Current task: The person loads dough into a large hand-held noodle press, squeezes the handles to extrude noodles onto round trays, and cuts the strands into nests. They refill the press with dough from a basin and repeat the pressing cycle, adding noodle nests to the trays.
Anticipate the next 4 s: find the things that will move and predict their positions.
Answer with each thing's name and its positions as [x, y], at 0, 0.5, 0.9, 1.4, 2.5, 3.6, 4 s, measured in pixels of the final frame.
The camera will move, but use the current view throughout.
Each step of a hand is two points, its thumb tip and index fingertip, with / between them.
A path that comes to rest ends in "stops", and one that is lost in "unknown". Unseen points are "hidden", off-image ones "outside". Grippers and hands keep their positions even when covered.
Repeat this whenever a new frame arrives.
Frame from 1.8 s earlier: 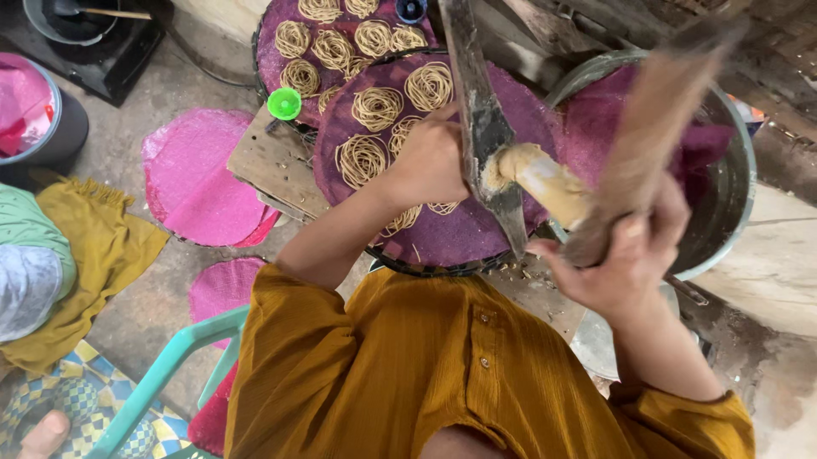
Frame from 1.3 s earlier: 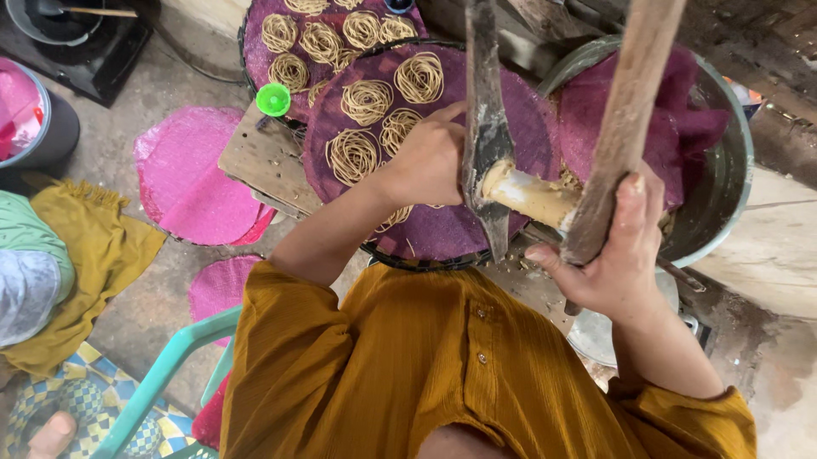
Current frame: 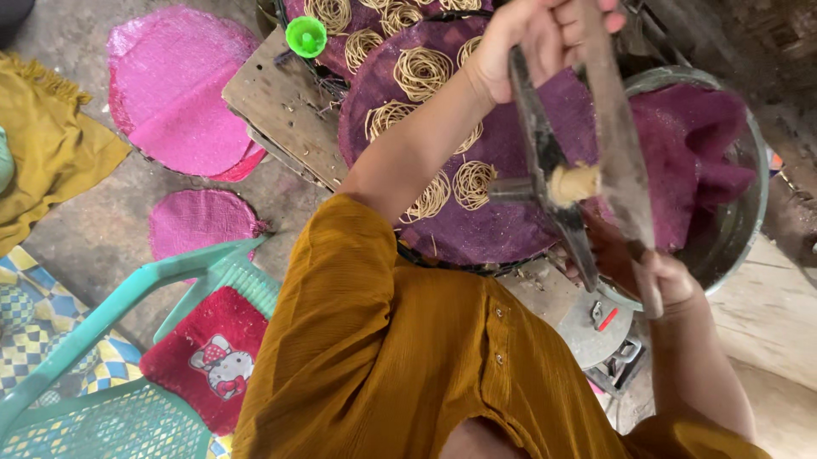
wooden press plunger with handles: [615, 159] [560, 157] [583, 205] [549, 200] [603, 204] [125, 159] [128, 160]
black press barrel with handles: [549, 179] [509, 164] [533, 214] [500, 195] [544, 179] [225, 151] [227, 154]
small noodle nest: [474, 185] [474, 185] [474, 185] [474, 185] [474, 185] [446, 178] [446, 188]
right hand: [656, 266]/[586, 210] [595, 259]/[552, 215] [610, 320]/[573, 278] [558, 311]/[536, 277] [564, 312]/[549, 259] [423, 215]/[461, 152] [448, 204]/[446, 192]

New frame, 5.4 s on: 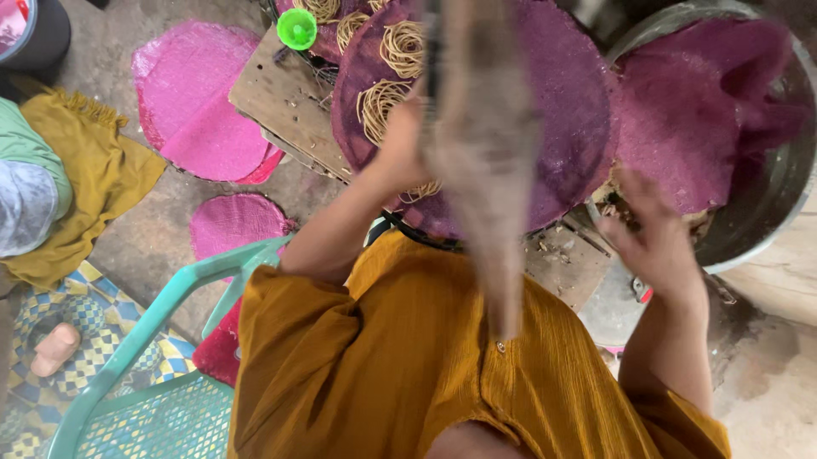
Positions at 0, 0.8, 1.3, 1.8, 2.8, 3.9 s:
wooden press plunger with handles: [483, 140] [611, 105] [595, 106] [563, 117] [596, 164] [538, 173]
black press barrel with handles: [431, 108] [550, 128] [533, 108] [505, 113] [537, 164] [483, 158]
left hand: [477, 136]/[476, 76] outside outside outside outside outside/[433, 36]
right hand: [607, 225]/[613, 181] [646, 194]/[582, 162] [633, 211]/[603, 188] [610, 228]/[596, 200] [648, 260]/[592, 253] [585, 262]/[579, 228]

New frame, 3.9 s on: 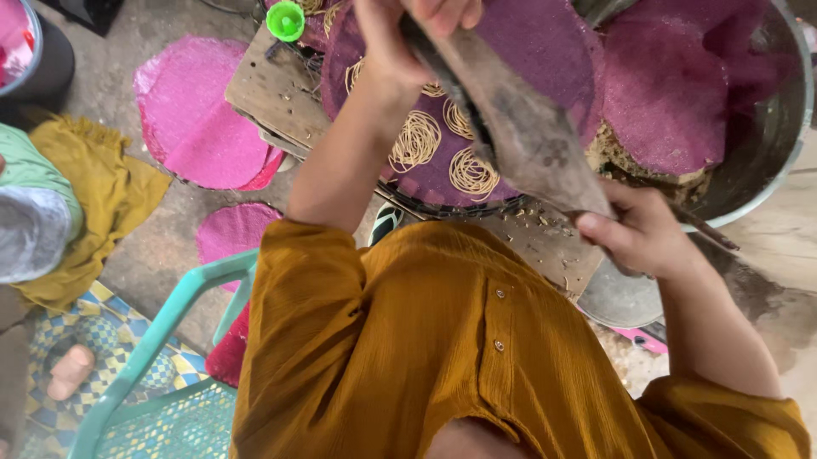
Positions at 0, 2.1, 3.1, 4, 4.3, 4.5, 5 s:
wooden press plunger with handles: [530, 134] [565, 97] [621, 88] [779, 261] [775, 204] [713, 148] [636, 141]
black press barrel with handles: [475, 125] [516, 92] [576, 95] [639, 133] [629, 116] [622, 42] [540, 58]
long wooden spatula: [689, 219] [689, 219] [689, 219] [689, 219] [689, 219] [676, 209] [655, 193]
right hand: [586, 224]/[578, 194] [626, 180]/[627, 170] [641, 173]/[628, 173] outside outside [660, 189]/[668, 176] [632, 191]/[628, 183]

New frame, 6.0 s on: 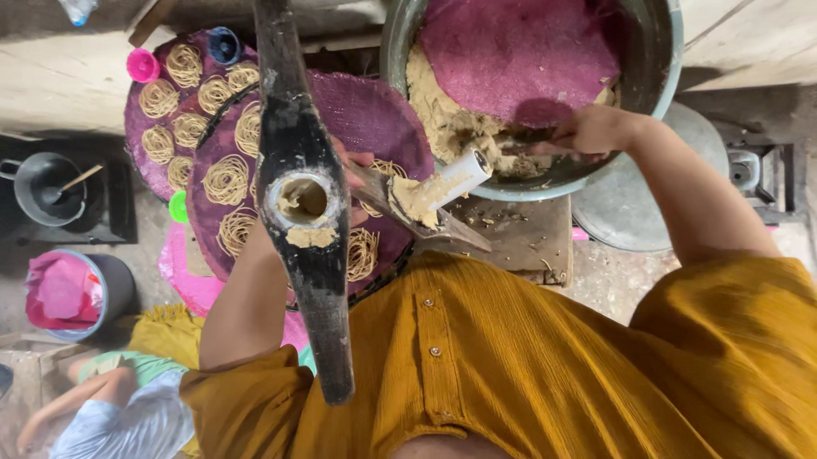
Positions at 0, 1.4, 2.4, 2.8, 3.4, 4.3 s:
wooden press plunger with handles: [415, 204] [429, 197] [427, 196] [492, 156] [503, 173] [489, 167]
black press barrel with handles: [303, 201] [357, 182] [367, 172] [463, 114] [486, 102] [471, 99]
long wooden spatula: [555, 148] [596, 146] [593, 156] [721, 62] [596, 65] [667, 36]
lump of dough: hidden hidden [525, 167] [588, 79] [479, 104] [464, 100]
left hand: [362, 221]/[353, 165] [386, 214]/[391, 156] [394, 194]/[387, 161] [466, 131]/[460, 120] [474, 101]/[474, 87] [469, 100]/[464, 94]
right hand: [541, 151]/[552, 161] [579, 156]/[574, 157] [594, 158]/[596, 154] [724, 95]/[713, 57] [550, 95]/[525, 71] [620, 56]/[629, 33]

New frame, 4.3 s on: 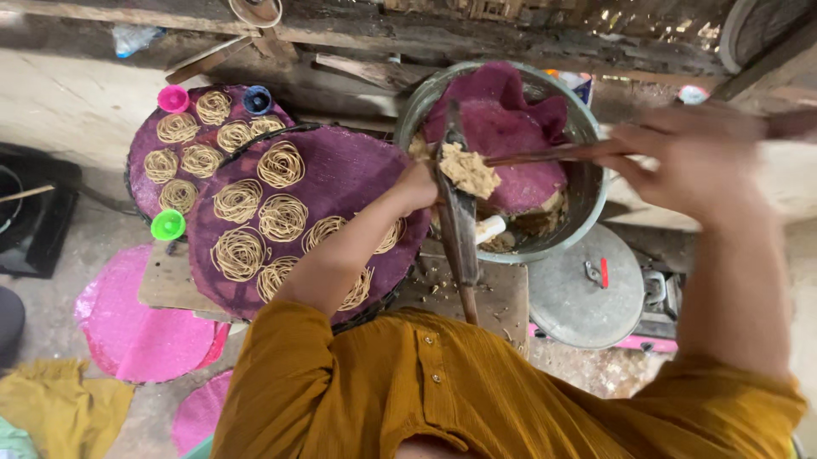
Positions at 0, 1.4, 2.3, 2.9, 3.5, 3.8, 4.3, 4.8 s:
wooden press plunger with handles: [465, 242] [452, 242] [464, 235] [461, 226] [480, 229] [466, 222] [467, 232] [470, 223]
black press barrel with handles: [456, 185] [459, 187] [459, 168] [470, 165] [483, 164] [464, 161] [467, 168] [412, 129]
long wooden spatula: [613, 147] [610, 152] [612, 152] [585, 163] [546, 178] [527, 209] [530, 206] [529, 223]
lump of dough: [467, 171] [471, 172] [464, 152] [470, 151] [490, 153] [481, 162] [491, 166] [412, 128]
left hand: [455, 185]/[450, 180] [448, 188]/[437, 174] [457, 175]/[441, 138] [455, 169]/[448, 160] [467, 169]/[465, 157] [464, 174]/[460, 161] [466, 176]/[460, 163] [444, 168]/[452, 135]
right hand: [581, 158]/[586, 145] [582, 165]/[591, 150] [589, 163]/[606, 155] [571, 163]/[580, 151] [554, 189]/[565, 186] [535, 213]/[542, 209] [528, 214]/[534, 211] [531, 214]/[506, 216]

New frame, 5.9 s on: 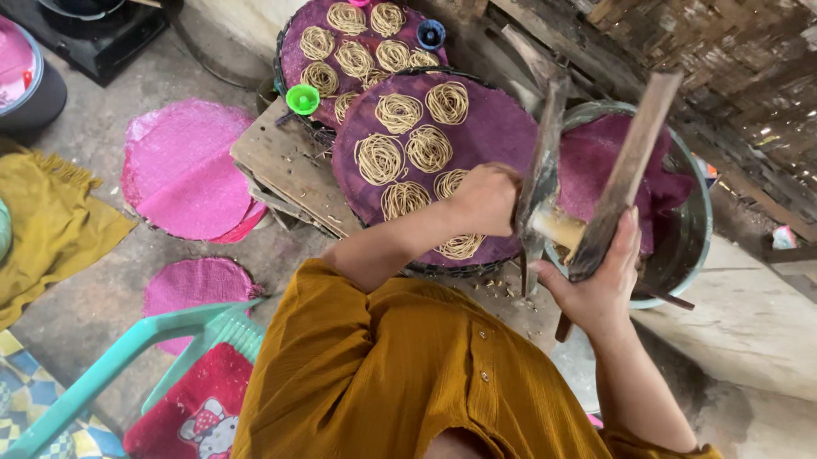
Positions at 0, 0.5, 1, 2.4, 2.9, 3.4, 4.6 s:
wooden press plunger with handles: [619, 191] [295, 178] [269, 210] [684, 175] [570, 161] [578, 185] [609, 197]
black press barrel with handles: [539, 204] [366, 250] [326, 217] [576, 234] [525, 181] [532, 193] [556, 192]
left hand: [515, 213]/[517, 199] [353, 209]/[355, 166] [336, 243]/[341, 205] [574, 135]/[641, 50] [482, 30]/[531, 48] [478, 34]/[522, 54] [536, 56]/[597, 77]
right hand: [532, 270]/[630, 212] [559, 183]/[551, 194] [510, 250]/[500, 249] [703, 289]/[573, 260] [612, 234]/[553, 215] [619, 274]/[579, 250] [637, 289]/[585, 255]

